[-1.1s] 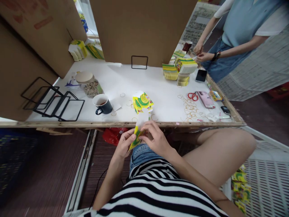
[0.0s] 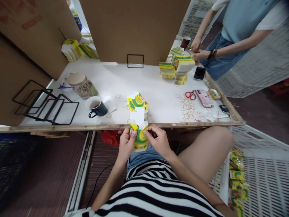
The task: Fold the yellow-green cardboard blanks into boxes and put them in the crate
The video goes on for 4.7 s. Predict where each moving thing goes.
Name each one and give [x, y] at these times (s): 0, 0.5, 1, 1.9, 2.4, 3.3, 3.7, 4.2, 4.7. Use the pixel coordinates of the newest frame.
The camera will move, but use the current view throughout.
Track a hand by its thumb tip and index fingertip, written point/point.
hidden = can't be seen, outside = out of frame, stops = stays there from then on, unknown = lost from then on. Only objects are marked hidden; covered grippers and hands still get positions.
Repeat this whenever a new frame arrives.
yellow-green cardboard box blank: [140, 133] [144, 139] [144, 140] [144, 140] [144, 141] [277, 170] hidden hidden hidden
yellow-green cardboard box blank: [138, 101] [138, 101] [138, 101] [138, 101] [138, 101] [138, 101] [138, 104] [141, 114] [140, 122]
left hand: [138, 131]/[136, 126] [142, 140]/[140, 129] [143, 141]/[139, 127] [143, 139]/[141, 128] [141, 137]/[142, 131] [143, 118]/[140, 107] [141, 120]/[143, 112] [137, 120]/[143, 115] [135, 128]/[145, 122]
right hand: [145, 131]/[145, 135] [148, 131]/[145, 128] [150, 129]/[147, 124] [146, 136]/[145, 128] [146, 132]/[148, 132] [236, 134]/[236, 128] [148, 107]/[150, 106] [152, 121]/[153, 118] [150, 126]/[150, 127]

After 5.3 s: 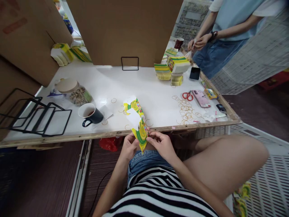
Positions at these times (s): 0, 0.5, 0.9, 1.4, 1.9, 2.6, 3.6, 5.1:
yellow-green cardboard box blank: [140, 131] [140, 142] [139, 144] [141, 146] [146, 143] [147, 147] [158, 153] hidden
left hand: [139, 141]/[143, 135] [138, 142]/[146, 138] [140, 146]/[145, 139] [140, 148]/[148, 144] [144, 142]/[152, 142] [147, 140]/[151, 138] [156, 153]/[149, 142] [145, 127]/[143, 116]
right hand: [147, 137]/[147, 138] [146, 143]/[142, 133] [145, 144]/[139, 140] [146, 143]/[142, 144] [151, 140]/[148, 141] [151, 142]/[149, 135] [158, 139]/[158, 143] unknown

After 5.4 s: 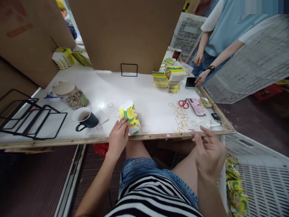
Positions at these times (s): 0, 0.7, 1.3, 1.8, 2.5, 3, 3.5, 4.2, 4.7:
yellow-green cardboard box blank: [130, 113] [134, 117] [136, 133] [143, 139] [153, 144] [166, 141] [182, 144] [184, 131] [187, 129]
left hand: [130, 127]/[131, 121] [131, 131]/[130, 122] [134, 138]/[139, 133] [139, 136]/[149, 136] [154, 138]/[157, 136] [165, 135]/[164, 131] [180, 145]/[177, 132] [179, 133]/[181, 123] [186, 131]/[184, 121]
right hand: [204, 135]/[213, 127] [144, 121]/[145, 122] [141, 134]/[142, 132] [150, 137]/[148, 127] [161, 141]/[158, 136] [168, 136]/[166, 138] [185, 137]/[180, 135] [185, 131]/[182, 123] [187, 126]/[184, 122]

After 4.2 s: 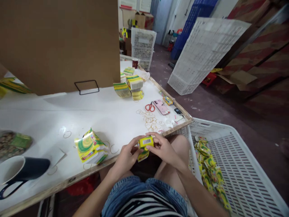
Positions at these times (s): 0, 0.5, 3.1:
left hand: [143, 149]/[144, 137] [148, 144]/[147, 133] unknown
right hand: [148, 144]/[146, 136] [150, 138]/[148, 133] [141, 80]/[142, 78]

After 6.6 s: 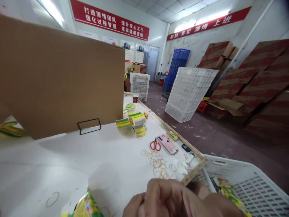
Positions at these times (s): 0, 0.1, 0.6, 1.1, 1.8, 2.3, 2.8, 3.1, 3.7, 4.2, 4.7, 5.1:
yellow-green cardboard box blank: [84, 207] [84, 207] [84, 207] [84, 207] [84, 207] [84, 207] [84, 207] [94, 206] [102, 205] outside outside outside
small round yellow fruit: hidden hidden [156, 177] [156, 182] [150, 189] hidden hidden hidden hidden hidden hidden hidden

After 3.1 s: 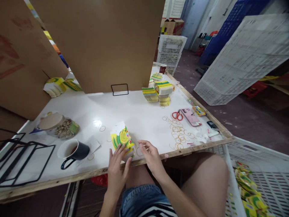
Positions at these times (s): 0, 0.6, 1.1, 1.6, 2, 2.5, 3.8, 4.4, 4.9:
yellow-green cardboard box blank: [122, 139] [127, 139] [132, 156] [136, 161] [137, 167] [138, 169] [153, 177] [153, 168] [153, 172]
left hand: [128, 159]/[129, 150] [122, 161]/[121, 152] [122, 165]/[131, 153] [130, 168]/[136, 162] [132, 166]/[140, 160] [135, 171]/[140, 163] [152, 183]/[148, 169] [153, 174]/[150, 157] [154, 174]/[151, 156]
right hand: [139, 143]/[137, 142] [137, 143]/[137, 146] [140, 162]/[140, 163] [140, 166]/[139, 149] [140, 167]/[139, 157] [144, 169]/[141, 164] [157, 171]/[156, 167] [165, 159]/[160, 150] [159, 169]/[157, 157]

